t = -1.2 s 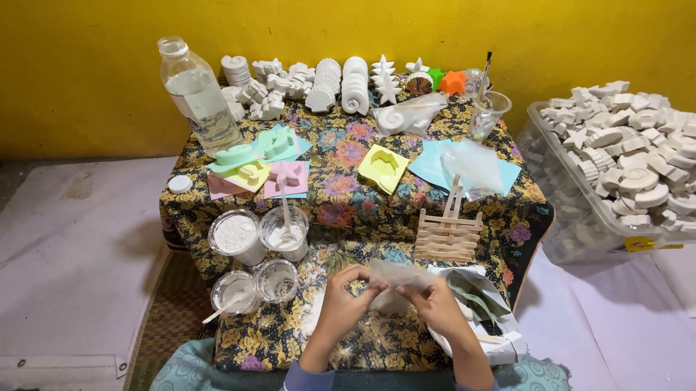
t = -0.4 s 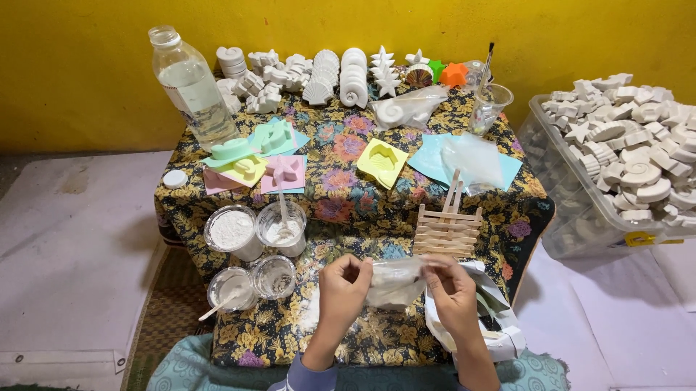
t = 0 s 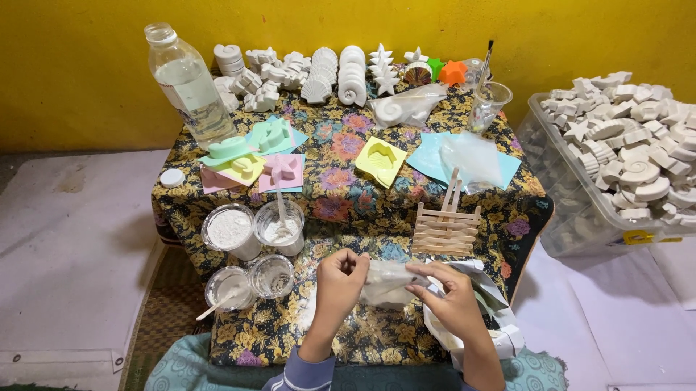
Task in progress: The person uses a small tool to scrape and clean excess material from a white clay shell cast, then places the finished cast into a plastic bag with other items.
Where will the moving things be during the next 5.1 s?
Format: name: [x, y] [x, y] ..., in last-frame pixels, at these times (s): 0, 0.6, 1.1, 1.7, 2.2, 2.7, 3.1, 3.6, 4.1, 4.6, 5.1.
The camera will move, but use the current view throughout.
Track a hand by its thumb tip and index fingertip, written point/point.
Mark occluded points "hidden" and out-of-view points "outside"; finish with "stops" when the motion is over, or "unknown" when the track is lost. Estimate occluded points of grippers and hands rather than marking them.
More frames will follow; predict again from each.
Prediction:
clear plastic bag with white shell cast: [389, 283] [389, 289] [390, 289] [395, 292] [396, 301] [405, 288] [414, 259] [421, 90] [415, 112] [415, 114] [419, 100]
left hand: [366, 255]/[362, 273] [380, 274]/[381, 273] [395, 265]/[399, 268] [394, 306]/[403, 300] [404, 300]/[410, 298] [397, 316]/[392, 312] [382, 295]/[386, 292] [382, 304]/[382, 306] stops
right hand: [407, 288]/[406, 267] [410, 286]/[408, 278] [401, 297]/[401, 293] [407, 288]/[404, 280] [415, 286]/[400, 280] [420, 266]/[412, 262] [438, 231]/[428, 246] [438, 51]/[435, 69] [429, 88]/[428, 98] [425, 94]/[436, 114] [384, 135]/[391, 131]

